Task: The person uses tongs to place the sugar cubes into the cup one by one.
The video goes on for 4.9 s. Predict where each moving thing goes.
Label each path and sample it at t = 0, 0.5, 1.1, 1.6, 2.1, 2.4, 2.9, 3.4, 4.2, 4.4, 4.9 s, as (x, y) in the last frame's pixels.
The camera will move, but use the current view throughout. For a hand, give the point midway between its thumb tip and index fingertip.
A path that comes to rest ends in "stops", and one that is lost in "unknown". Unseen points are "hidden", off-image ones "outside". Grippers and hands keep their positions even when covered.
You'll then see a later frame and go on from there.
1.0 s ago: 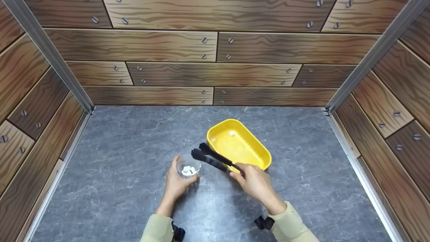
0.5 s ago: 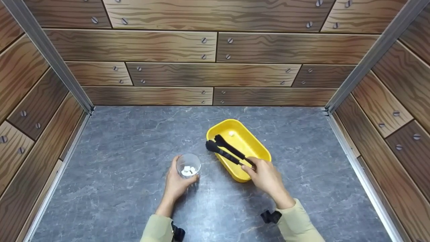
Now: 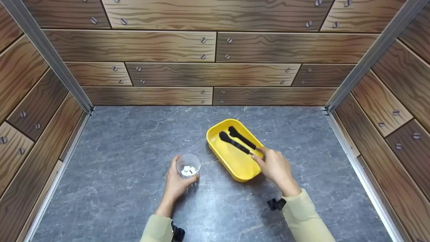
black-tipped tongs: (243, 143) (249, 133) (247, 135) (245, 135) (244, 135) (244, 135) (244, 135) (244, 136) (240, 139) (240, 140) (235, 142)
right hand: (260, 154) (262, 142) (260, 146) (259, 146) (259, 146) (259, 146) (259, 146) (259, 146) (254, 149) (254, 150) (253, 153)

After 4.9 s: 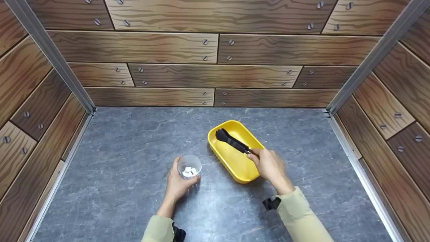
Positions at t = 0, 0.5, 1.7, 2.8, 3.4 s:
black-tipped tongs: (236, 144) (229, 149) (233, 155) (281, 146) (282, 153)
right hand: (254, 155) (248, 161) (252, 166) (293, 160) (295, 167)

